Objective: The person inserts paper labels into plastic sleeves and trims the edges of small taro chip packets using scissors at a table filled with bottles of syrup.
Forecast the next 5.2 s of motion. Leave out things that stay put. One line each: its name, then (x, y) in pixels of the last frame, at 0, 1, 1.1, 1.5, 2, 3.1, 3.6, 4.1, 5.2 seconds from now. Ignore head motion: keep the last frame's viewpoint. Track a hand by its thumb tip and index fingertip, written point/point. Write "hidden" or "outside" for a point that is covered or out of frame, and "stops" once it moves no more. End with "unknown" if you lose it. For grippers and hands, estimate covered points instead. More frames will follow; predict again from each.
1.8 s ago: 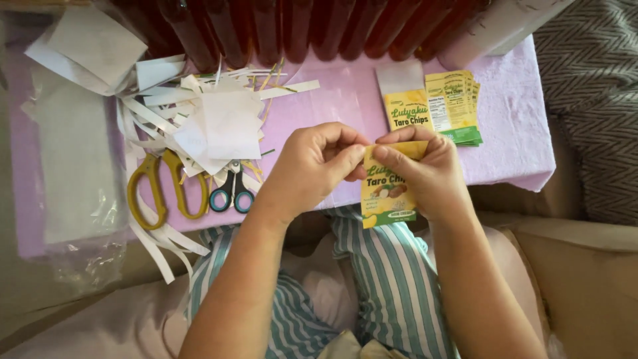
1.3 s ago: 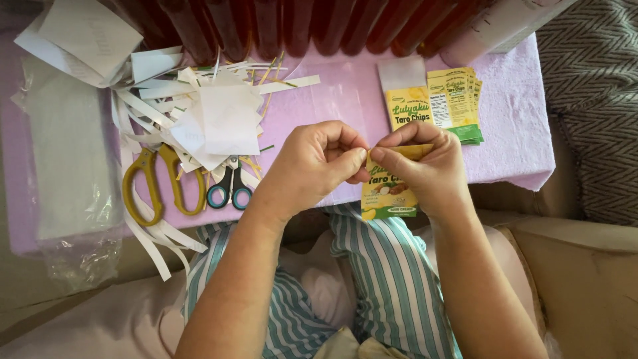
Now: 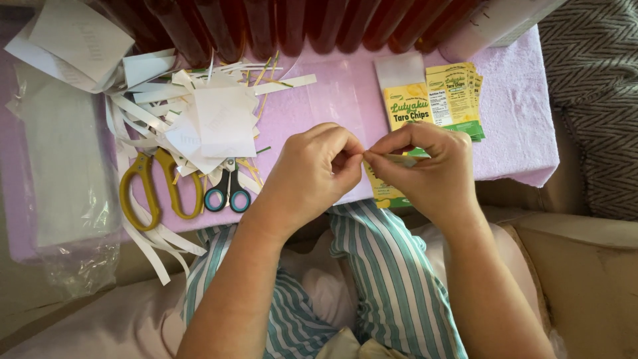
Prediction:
yellow taro chips label: (391, 179) (397, 189) (397, 189) (385, 174) (343, 114) (368, 101) (381, 104) (360, 141) (338, 125)
left hand: (359, 153)/(356, 162) (359, 164)/(363, 171) (360, 165)/(364, 172) (355, 157)/(358, 163) (370, 146)/(368, 150) (336, 112)/(336, 120) (379, 138)/(360, 97) (346, 126)/(349, 127) (321, 144)/(323, 128)
right hand: (367, 156)/(375, 149) (365, 171)/(373, 163) (365, 168)/(375, 162) (357, 157)/(378, 131) (369, 141)/(374, 132) (384, 136)/(383, 131) (391, 132)/(388, 125) (353, 123)/(373, 129) (357, 129)/(356, 114)

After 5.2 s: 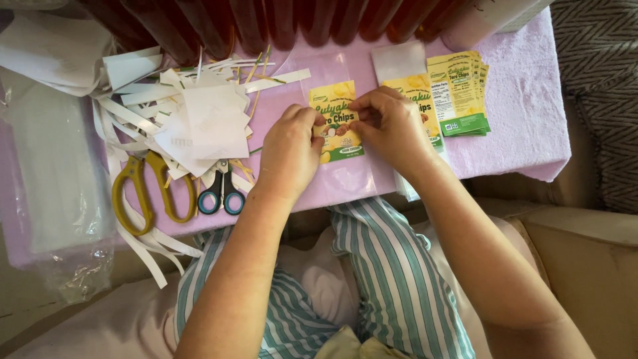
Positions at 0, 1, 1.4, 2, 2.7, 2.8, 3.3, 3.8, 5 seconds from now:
yellow taro chips label: (335, 122) (336, 123) (335, 123) (335, 124) (332, 123) (327, 114) (312, 107) (321, 134) (321, 142)
white label backing paper: hidden hidden hidden hidden hidden hidden (339, 119) (335, 181) (221, 108)
left hand: (318, 141)/(320, 125) (319, 141)/(318, 108) (318, 141)/(318, 109) (313, 139)/(318, 108) (300, 173)/(311, 165) (304, 162)/(323, 137) (310, 136)/(315, 131) (290, 174)/(313, 166) (215, 146)/(176, 110)
right hand: (355, 125)/(353, 110) (355, 124)/(350, 105) (354, 124)/(349, 106) (355, 123)/(328, 100) (314, 97)/(308, 95) (313, 98)/(307, 97) (310, 96)/(302, 98) (313, 105)/(307, 99) (310, 113)/(306, 107)

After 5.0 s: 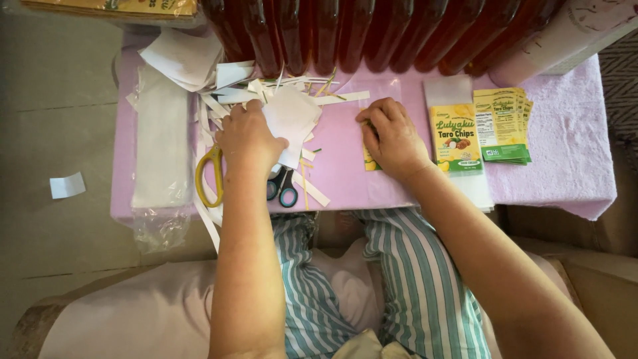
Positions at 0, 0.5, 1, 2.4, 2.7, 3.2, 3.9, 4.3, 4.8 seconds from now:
yellow taro chips label: (372, 152) (372, 152) (372, 152) (372, 152) (372, 152) (389, 136) (459, 137) (452, 137) (461, 141)
clear plastic sleeve: (387, 145) (387, 145) (387, 145) (387, 145) (387, 145) (389, 139) (457, 143) (451, 142) (466, 117)
stack of labeled plastic sleeves: (456, 140) (456, 140) (456, 140) (456, 140) (456, 140) (456, 140) (456, 140) (447, 142) (456, 116)
white label backing paper: (289, 115) (280, 107) (290, 127) (292, 133) stops
left hand: (281, 143)/(256, 111) (266, 123)/(247, 80) (262, 124)/(268, 99) (202, 66)/(182, 60) (262, 77)/(264, 69) (381, 150)/(365, 130) (449, 169)/(431, 150) (440, 165)/(418, 155) (475, 161)/(460, 139)
right hand: (365, 125)/(362, 120) (365, 125)/(362, 121) (364, 125)/(361, 121) (364, 124)/(361, 120) (364, 126)/(361, 119) (378, 169)/(411, 116) (467, 178)/(491, 165) (449, 172)/(453, 166) (455, 178)/(469, 161)

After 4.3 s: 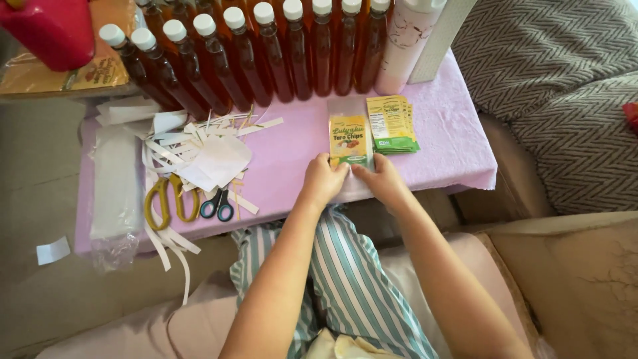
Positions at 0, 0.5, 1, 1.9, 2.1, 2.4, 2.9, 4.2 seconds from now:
yellow taro chips label: (348, 141) (324, 136) (330, 146) hidden hidden hidden hidden hidden
clear plastic sleeve: (349, 145) (322, 118) hidden hidden hidden hidden hidden hidden
stack of labeled plastic sleeves: (350, 146) (323, 120) (333, 135) (355, 195) (338, 214) (337, 239) (340, 242) (302, 176)
left hand: (348, 165)/(334, 161) (335, 148)/(321, 135) (332, 158)/(318, 138) (340, 241)/(323, 187) (346, 261)/(326, 217) (347, 289)/(309, 242) (326, 248)/(307, 248) (268, 172)/(257, 170)
right hand: (346, 167)/(355, 163) (338, 167)/(346, 153) (333, 156)/(345, 119) (368, 182)/(327, 140) (325, 205)/(315, 173) (319, 237)/(313, 219) (335, 244)/(338, 225) (285, 177)/(295, 162)

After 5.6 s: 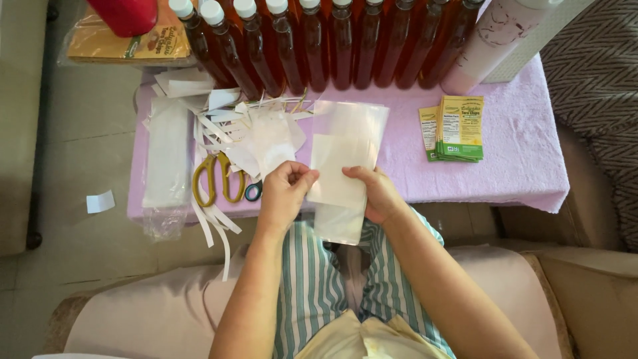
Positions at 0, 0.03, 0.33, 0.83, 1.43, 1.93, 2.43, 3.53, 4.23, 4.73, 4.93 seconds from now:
labeled plastic sleeve: (337, 171) (336, 171) (281, 143) (274, 149) hidden hidden hidden hidden hidden hidden hidden
labeled plastic sleeve: hidden hidden hidden (344, 171) (274, 155) (273, 151) hidden hidden hidden hidden hidden
labeled plastic sleeve: hidden hidden hidden hidden hidden (342, 170) (274, 148) (270, 150) hidden hidden hidden
labeled plastic sleeve: hidden hidden hidden hidden hidden hidden hidden hidden (351, 174) (278, 144) (266, 142)
left hand: (318, 172)/(310, 174) (316, 172)/(309, 173) (267, 151)/(259, 148) (335, 178)/(320, 175) (272, 165)/(242, 140) (329, 173)/(318, 176) (292, 163)/(271, 145) (333, 174)/(321, 174) (339, 177)/(322, 166) (267, 148)/(254, 145) (309, 160)/(287, 144)

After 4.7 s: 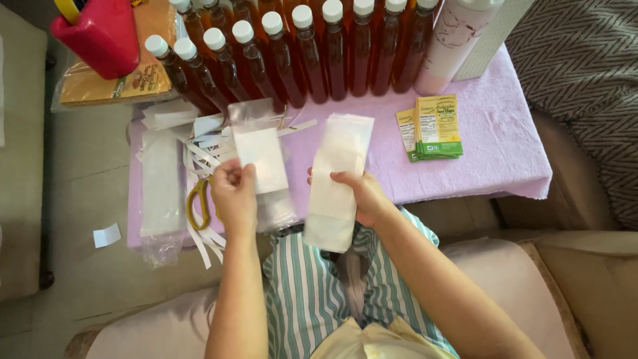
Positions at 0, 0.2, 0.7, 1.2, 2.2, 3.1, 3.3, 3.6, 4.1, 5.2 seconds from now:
labeled plastic sleeve: (261, 162) (248, 160) hidden hidden hidden hidden hidden hidden hidden hidden
labeled plastic sleeve: hidden hidden (289, 168) (254, 165) hidden hidden hidden hidden hidden hidden
labeled plastic sleeve: hidden hidden hidden hidden hidden (331, 185) (289, 166) (255, 167) stops
labeled plastic sleeve: hidden hidden hidden hidden hidden hidden hidden hidden (334, 181) (323, 174)
left hand: (251, 166)/(239, 165) (291, 174)/(270, 161) (280, 170)/(271, 170) (328, 191)/(306, 173) (321, 186)/(311, 186) (315, 189)/(307, 185) (276, 175)/(267, 172) (255, 171)/(226, 155) (317, 184)/(304, 184) (309, 178)/(303, 184)
right hand: (320, 169)/(324, 161) (321, 176)/(330, 166) (327, 175)/(334, 167) (324, 174)/(333, 167) (327, 175)/(336, 169) (320, 175)/(330, 169) (327, 169)/(333, 164) (320, 167)/(324, 161) (331, 171)/(337, 166) (336, 168)/(338, 165)

